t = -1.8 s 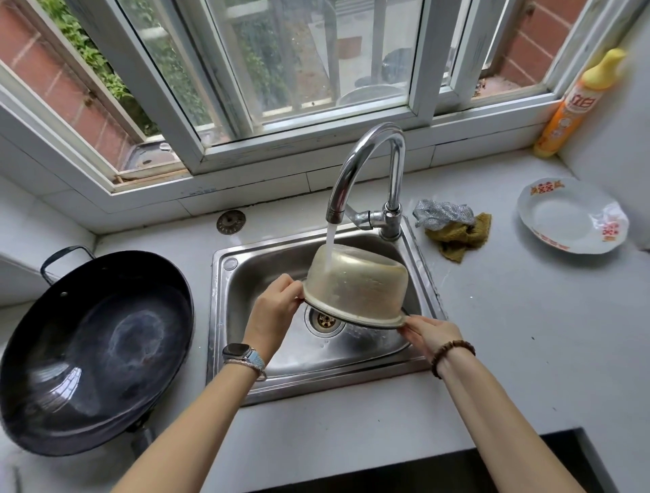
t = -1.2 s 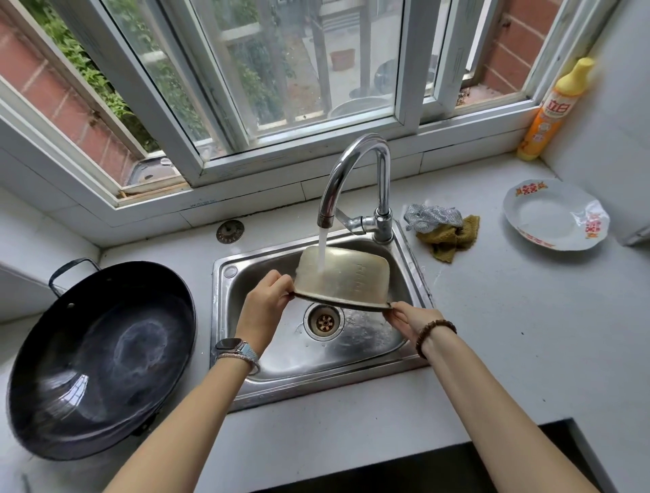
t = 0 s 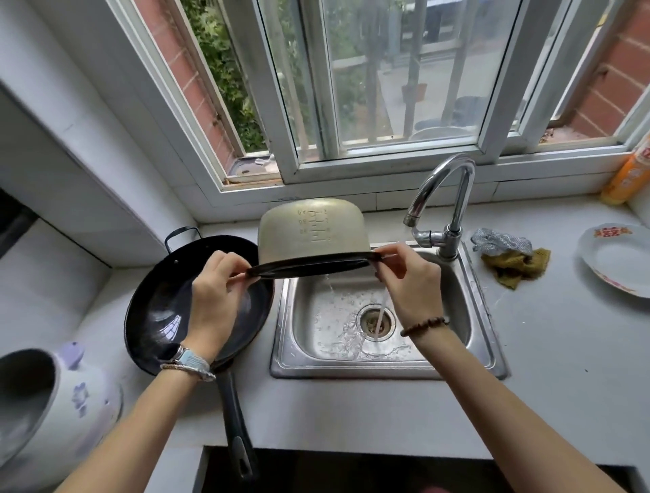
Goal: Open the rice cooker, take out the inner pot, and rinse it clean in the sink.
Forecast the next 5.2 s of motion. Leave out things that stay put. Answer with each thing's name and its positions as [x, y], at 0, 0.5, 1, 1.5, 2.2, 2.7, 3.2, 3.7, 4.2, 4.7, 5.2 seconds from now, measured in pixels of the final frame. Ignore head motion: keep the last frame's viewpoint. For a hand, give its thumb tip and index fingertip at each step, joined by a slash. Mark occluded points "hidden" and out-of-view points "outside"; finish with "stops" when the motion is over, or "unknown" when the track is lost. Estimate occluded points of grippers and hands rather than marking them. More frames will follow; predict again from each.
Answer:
metal inner pot with black interior: [313, 239] [305, 222] [301, 214] [306, 225] [313, 227] [317, 225] [316, 224] [310, 229] stops
left hand: [252, 276]/[247, 273] [241, 262]/[234, 258] [233, 262]/[230, 254] [240, 268]/[235, 258] [242, 271]/[237, 259] [245, 270]/[241, 259] [245, 270]/[240, 258] [243, 277]/[240, 265] [243, 271]/[241, 261] [248, 281]/[245, 271] [248, 284]/[243, 277]
right hand: [374, 262]/[377, 253] [375, 247]/[376, 239] [379, 238]/[382, 230] [383, 239]/[389, 232] [392, 247]/[398, 240] [398, 247]/[401, 238] [395, 245]/[399, 238] [390, 251]/[393, 243] [384, 251]/[388, 242] [386, 250]/[388, 242] [391, 250]/[392, 241]

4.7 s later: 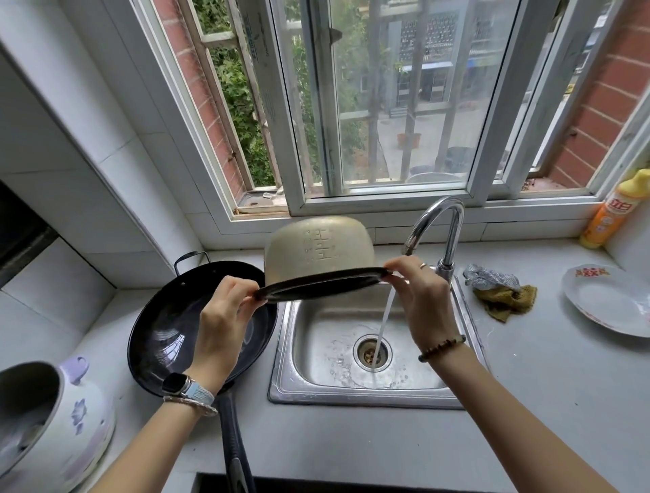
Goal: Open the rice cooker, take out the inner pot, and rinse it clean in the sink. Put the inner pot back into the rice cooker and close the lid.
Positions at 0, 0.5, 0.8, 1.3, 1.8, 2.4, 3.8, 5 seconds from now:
metal inner pot with black interior: [319, 257] [319, 255] [317, 279] [246, 328] [62, 429] outside outside outside
left hand: [260, 298]/[259, 289] [261, 301]/[257, 294] [262, 318]/[256, 304] [149, 319]/[144, 308] outside outside outside outside
right hand: [386, 275]/[387, 268] [390, 275]/[391, 267] [379, 275]/[380, 268] [288, 259]/[290, 256] [104, 354]/[122, 338] outside [54, 360]/[55, 353] outside

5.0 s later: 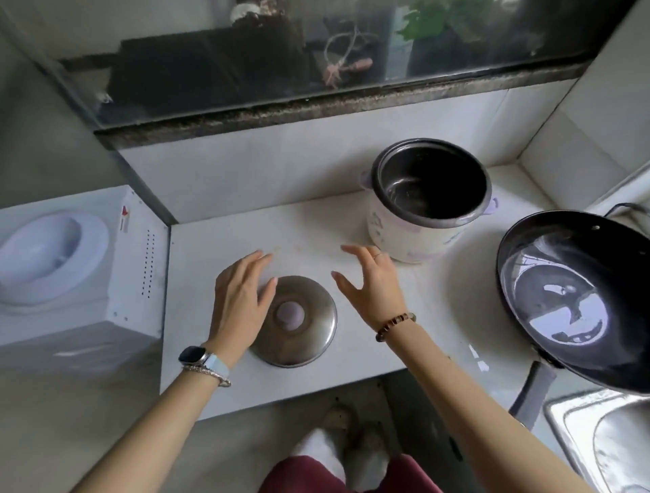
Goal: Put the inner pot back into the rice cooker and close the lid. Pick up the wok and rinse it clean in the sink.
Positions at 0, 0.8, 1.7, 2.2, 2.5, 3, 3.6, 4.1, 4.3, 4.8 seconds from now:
steel lid with purple knob: [291, 320] [291, 320] [409, 169] [435, 181] [428, 182] [426, 182] [429, 180] stops
left hand: [273, 278]/[268, 258] [235, 326]/[230, 308] [333, 177]/[330, 154] [377, 186]/[373, 169] [371, 186]/[367, 170] [369, 191]/[365, 175] [368, 196]/[366, 181] [458, 209]/[459, 186] [499, 253]/[503, 231] [529, 359]/[526, 360]
right hand: [333, 274]/[343, 250] [289, 321]/[292, 309] [426, 140]/[429, 135] [452, 161]/[455, 154] [442, 161]/[445, 153] [436, 162]/[441, 155] [438, 168]/[451, 151] [579, 237]/[614, 224] [636, 300]/outside [579, 412]/[581, 410]

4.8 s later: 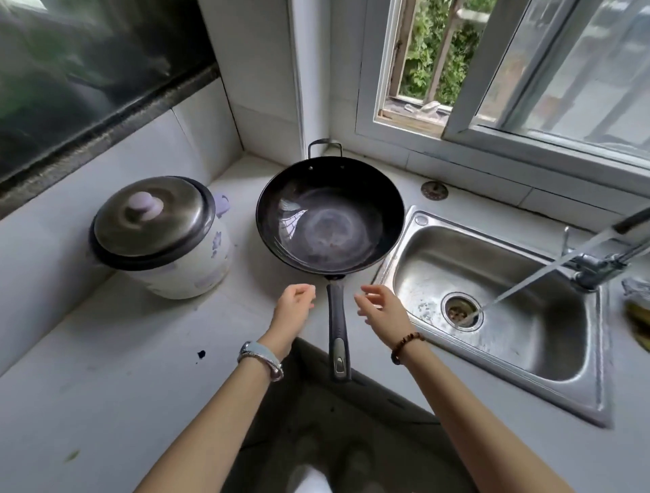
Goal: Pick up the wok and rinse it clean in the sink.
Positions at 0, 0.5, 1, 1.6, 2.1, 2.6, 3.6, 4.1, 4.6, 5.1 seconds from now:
black wok with long handle: [330, 215] [329, 215] [328, 216] [419, 233] [503, 299] [510, 312] [510, 314] [506, 311] [513, 315] [508, 313]
left hand: [312, 287]/[314, 289] [345, 292]/[350, 304] [356, 297]/[351, 306] [434, 340]/[427, 351] [506, 409]/[499, 420] [516, 415]/[505, 423] [513, 433]/[496, 436] [500, 452]/[486, 454] [519, 421]/[509, 431] [505, 445]/[486, 450]
right hand: [354, 295]/[360, 290] [319, 320]/[318, 328] [326, 315]/[334, 305] [398, 361]/[399, 353] [468, 424]/[468, 416] [473, 425]/[471, 420] [461, 443]/[463, 445] [447, 463]/[449, 460] [473, 437]/[470, 435] [460, 471]/[462, 467]

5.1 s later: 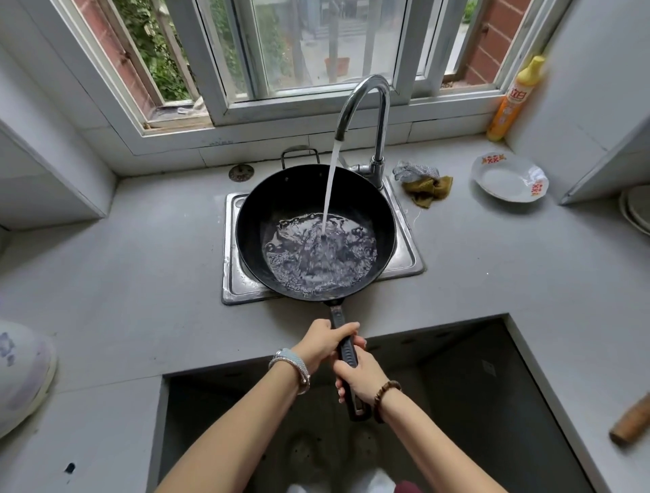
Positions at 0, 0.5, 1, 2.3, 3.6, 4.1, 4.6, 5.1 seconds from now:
black wok with long handle: [316, 233] [315, 236] [317, 237] [317, 256] [316, 243] [316, 251] [317, 254] [317, 256]
left hand: [358, 326]/[355, 338] [356, 308]/[354, 319] [358, 327]/[354, 337] [354, 299]/[350, 321] [346, 250]/[339, 273] [366, 292]/[345, 313] [365, 351]/[341, 348] [372, 366]/[371, 375]
right hand: [338, 367]/[337, 363] [329, 344]/[328, 344] [333, 370]/[332, 366] [315, 325]/[320, 331] [324, 265]/[330, 271] [332, 321]/[329, 326] [345, 386]/[342, 376] [352, 394]/[350, 394]

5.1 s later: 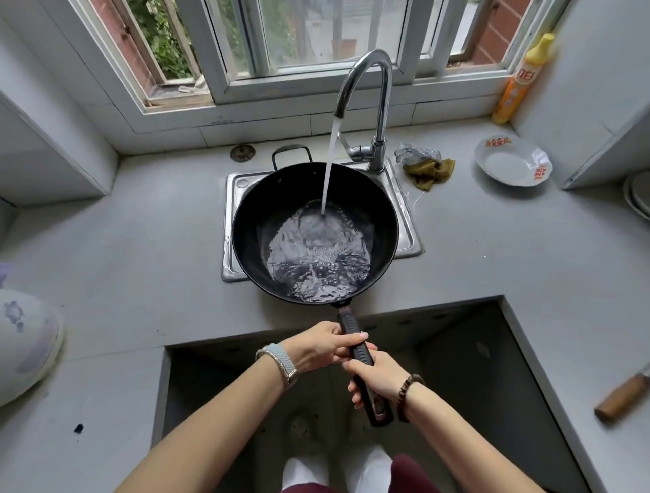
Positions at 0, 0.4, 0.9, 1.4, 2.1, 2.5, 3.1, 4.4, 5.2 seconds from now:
black wok with long handle: [315, 233] [316, 227] [316, 230] [313, 228] [308, 216] [293, 199] [270, 173] [271, 196] [329, 204]
left hand: [366, 340]/[364, 348] [363, 301]/[355, 310] [362, 330]/[342, 329] [372, 310]/[345, 316] [370, 280]/[353, 292] [347, 274]/[330, 295] [319, 261]/[297, 272] [322, 278]/[297, 291] [379, 281]/[358, 294]
right hand: [345, 366]/[343, 365] [331, 325]/[329, 329] [340, 356]/[338, 349] [334, 328]/[338, 336] [338, 301]/[345, 307] [321, 294]/[321, 297] [299, 278]/[314, 284] [302, 301]/[302, 301] [351, 301]/[350, 298]

